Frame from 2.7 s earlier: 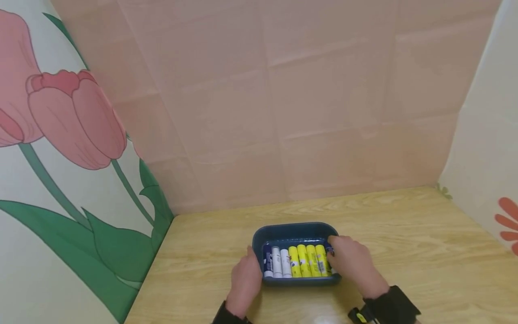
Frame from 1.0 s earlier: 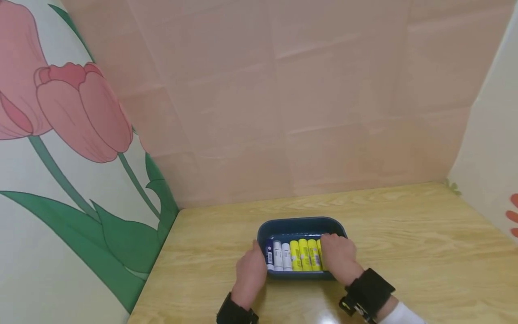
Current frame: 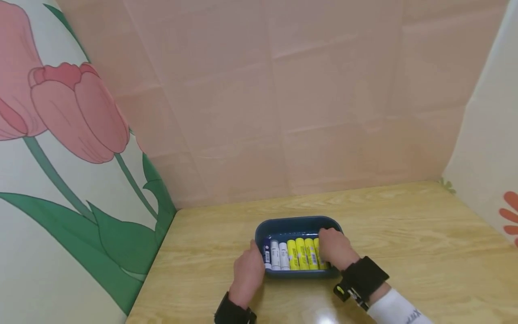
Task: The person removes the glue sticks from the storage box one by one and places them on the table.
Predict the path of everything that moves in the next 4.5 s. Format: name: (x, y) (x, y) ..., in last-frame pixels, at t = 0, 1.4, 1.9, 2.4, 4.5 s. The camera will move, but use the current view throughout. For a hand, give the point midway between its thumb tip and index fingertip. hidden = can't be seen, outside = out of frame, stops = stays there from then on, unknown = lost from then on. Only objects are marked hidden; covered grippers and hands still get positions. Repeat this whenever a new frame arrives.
dark blue glue stick: hidden (328, 248) (330, 246) (340, 232) (359, 243)
right hand: (337, 250) (339, 238) (337, 233) (348, 225) (374, 234)

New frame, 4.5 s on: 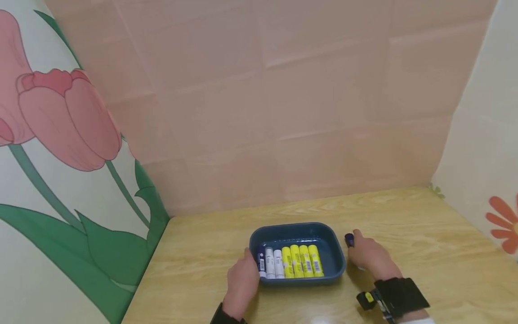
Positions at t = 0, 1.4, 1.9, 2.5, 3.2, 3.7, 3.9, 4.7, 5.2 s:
right hand: (368, 239) (368, 246) (369, 248) (369, 245) (355, 227) (341, 237) (339, 240) (326, 254) (325, 257)

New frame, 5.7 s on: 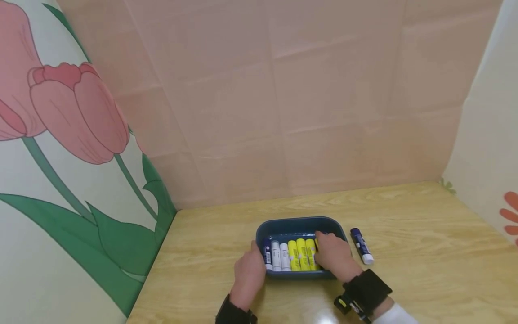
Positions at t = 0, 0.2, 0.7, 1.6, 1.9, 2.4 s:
right hand: (330, 246) (331, 244) (331, 241) (331, 236) (333, 232) unknown

